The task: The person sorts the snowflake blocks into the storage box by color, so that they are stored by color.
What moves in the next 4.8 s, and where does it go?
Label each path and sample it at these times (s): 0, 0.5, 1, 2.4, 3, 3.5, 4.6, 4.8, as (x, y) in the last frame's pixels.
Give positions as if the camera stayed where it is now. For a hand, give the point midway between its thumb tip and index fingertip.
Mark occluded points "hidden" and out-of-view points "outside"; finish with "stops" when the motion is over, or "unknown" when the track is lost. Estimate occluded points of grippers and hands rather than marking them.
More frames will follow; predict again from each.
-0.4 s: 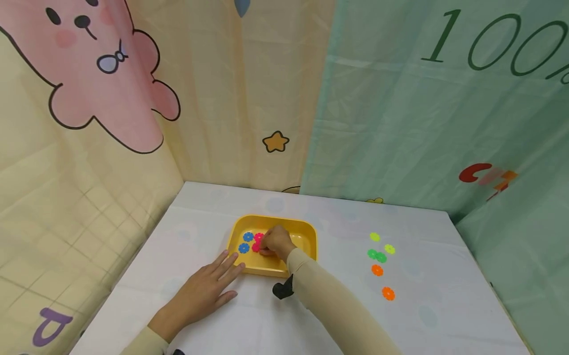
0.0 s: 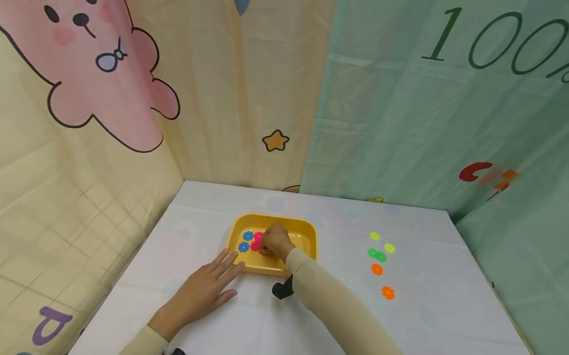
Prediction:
right hand: (257, 245) (258, 243) (264, 237) (337, 222) (375, 230) (389, 245) (379, 257) (380, 257)

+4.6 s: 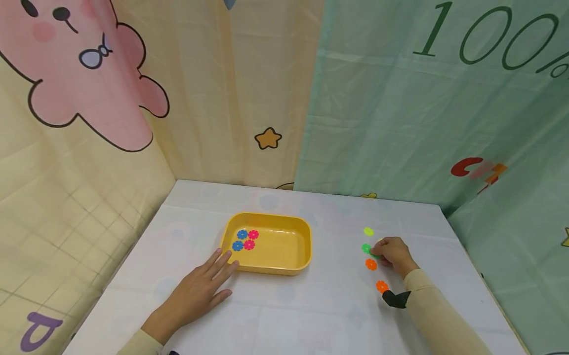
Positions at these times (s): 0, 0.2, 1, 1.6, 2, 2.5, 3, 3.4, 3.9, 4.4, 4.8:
green snowflake block: (374, 253) (374, 254) (375, 255) (365, 241) (357, 232) (341, 223) (318, 215) (300, 214) (284, 220) (275, 224) (271, 226)
right hand: (374, 253) (374, 253) (375, 253) (367, 238) (357, 230) (343, 221) (321, 212) (302, 213) (286, 218) (276, 222) (273, 225)

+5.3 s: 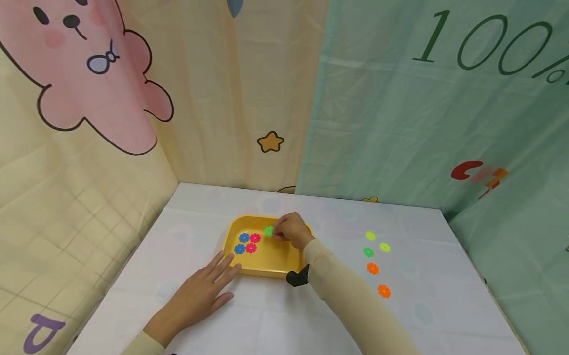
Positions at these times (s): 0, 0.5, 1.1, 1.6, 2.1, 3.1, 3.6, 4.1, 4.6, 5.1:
right hand: (271, 231) (267, 237) (267, 237) (267, 237) (268, 233) (325, 214) (356, 218) (371, 237) (367, 247) (368, 249)

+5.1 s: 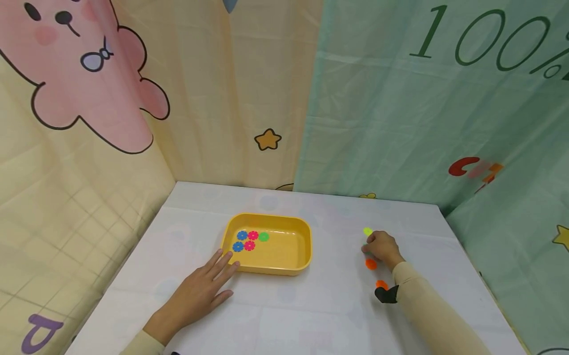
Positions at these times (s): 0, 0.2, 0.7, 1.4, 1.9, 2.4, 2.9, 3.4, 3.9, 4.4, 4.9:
green snowflake block: hidden hidden hidden hidden hidden (361, 239) (349, 220) (337, 213) (320, 210) (304, 210) (290, 214)
right hand: (366, 249) (366, 249) (366, 250) (366, 251) (367, 249) (363, 236) (351, 216) (337, 209) (322, 206) (306, 208) (292, 212)

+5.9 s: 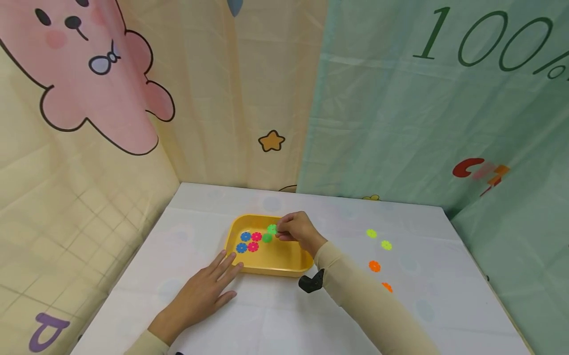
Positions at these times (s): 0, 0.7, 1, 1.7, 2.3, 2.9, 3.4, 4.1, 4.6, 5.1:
green snowflake block: (273, 230) (265, 239) (264, 244) stops
right hand: (274, 227) (266, 237) (266, 242) (267, 245) (275, 238) (305, 218) (340, 212) (375, 224) (385, 238) (387, 243)

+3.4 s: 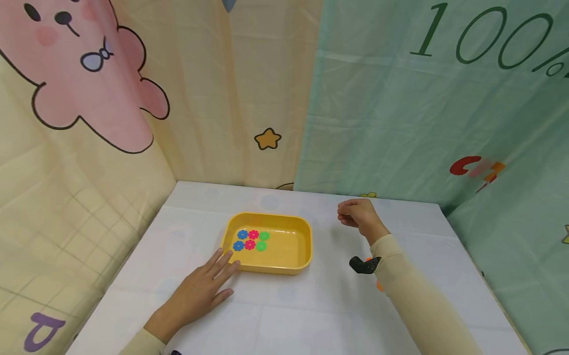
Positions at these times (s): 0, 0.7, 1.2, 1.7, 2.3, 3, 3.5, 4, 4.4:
neon yellow snowflake block: (383, 242) (383, 242) (383, 242) (383, 242) (384, 245) hidden hidden (364, 232) (340, 219)
right hand: (337, 210) (371, 221) (382, 235) (384, 241) (382, 242) (381, 243) (379, 244) (366, 231) (342, 217)

